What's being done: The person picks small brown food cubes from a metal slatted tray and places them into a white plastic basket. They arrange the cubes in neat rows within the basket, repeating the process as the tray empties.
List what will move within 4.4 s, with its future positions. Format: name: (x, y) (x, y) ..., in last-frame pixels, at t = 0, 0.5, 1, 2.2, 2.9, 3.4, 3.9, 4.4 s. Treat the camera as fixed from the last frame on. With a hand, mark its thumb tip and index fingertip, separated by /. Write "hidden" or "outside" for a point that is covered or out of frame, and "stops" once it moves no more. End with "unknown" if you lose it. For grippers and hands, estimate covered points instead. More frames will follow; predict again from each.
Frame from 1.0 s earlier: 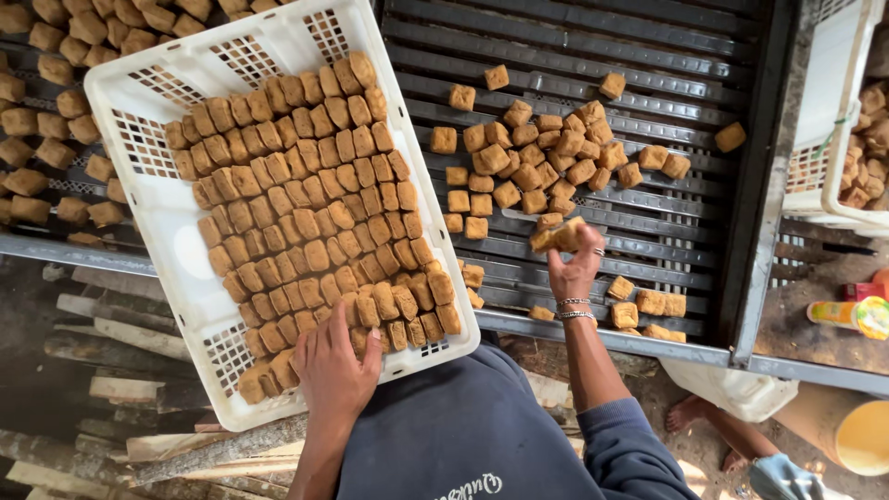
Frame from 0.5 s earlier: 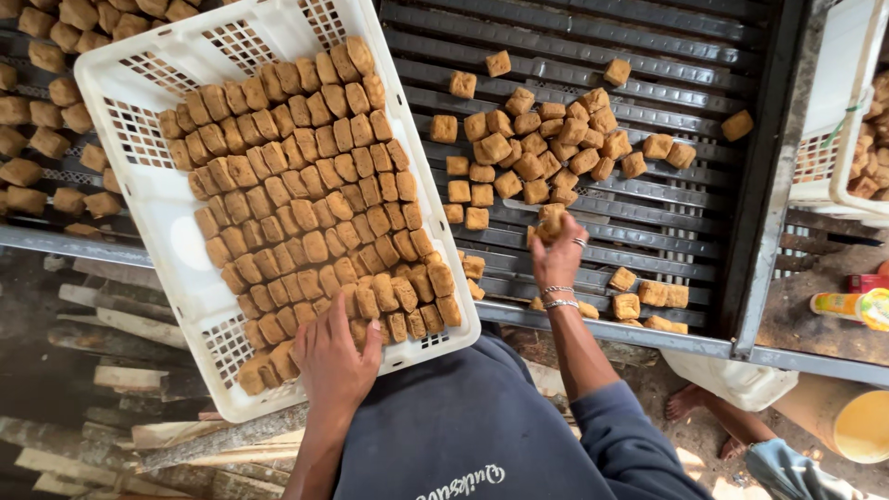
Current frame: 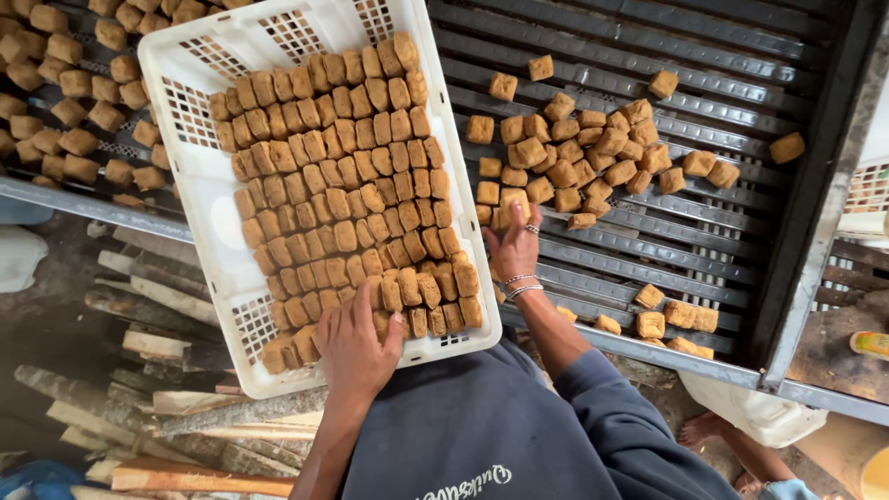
white plastic basket: (322, 187) (319, 191) (342, 192) (338, 184) (331, 204) (336, 205) (330, 192) (326, 197)
bunch of brown food cubes: (511, 211) (550, 213) (529, 179) hidden hidden hidden hidden hidden
bunch of brown food cubes: hidden hidden hidden hidden hidden (624, 251) (609, 269) (617, 191)
left hand: (398, 316)/(367, 283) (393, 320)/(362, 286) (387, 319)/(366, 291) (268, 259)/(273, 292) (277, 298)/(265, 288) (233, 253)/(231, 249) (226, 246)/(229, 240) (220, 242)/(221, 238)
right hand: (488, 228)/(521, 201) (531, 228)/(584, 201) (510, 199)/(540, 173) (344, 300)/(336, 283) (444, 236)/(424, 209) (618, 261)/(628, 257) (607, 287)/(615, 274) (604, 212)/(625, 192)

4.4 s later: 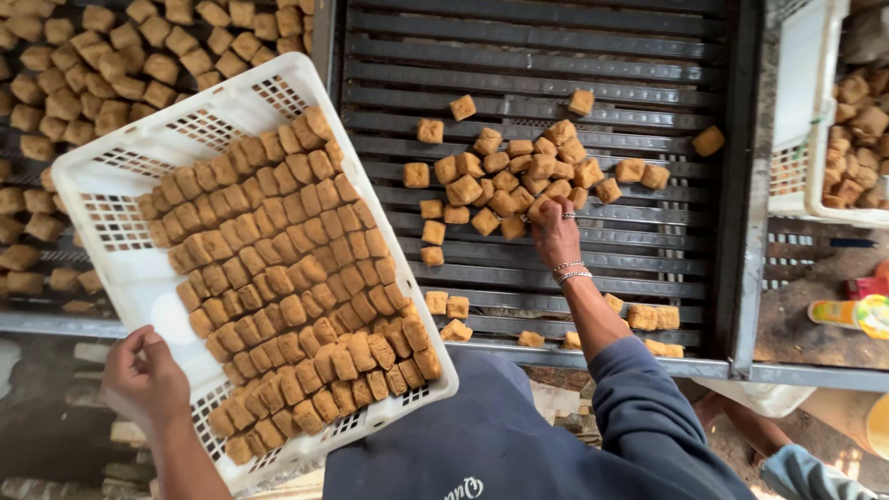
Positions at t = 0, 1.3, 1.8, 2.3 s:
white plastic basket: (257, 274) (263, 294) (261, 283) (254, 292)
bunch of brown food cubes: (542, 208) (463, 181) (451, 163) (320, 302)
left hand: (153, 343)/(154, 338) (147, 345)/(141, 337) (141, 342)/(137, 334) (278, 315)/(287, 309)
right hand: (535, 230)/(548, 209) (451, 202)/(466, 171) (435, 193)/(462, 134) (339, 308)/(351, 292)

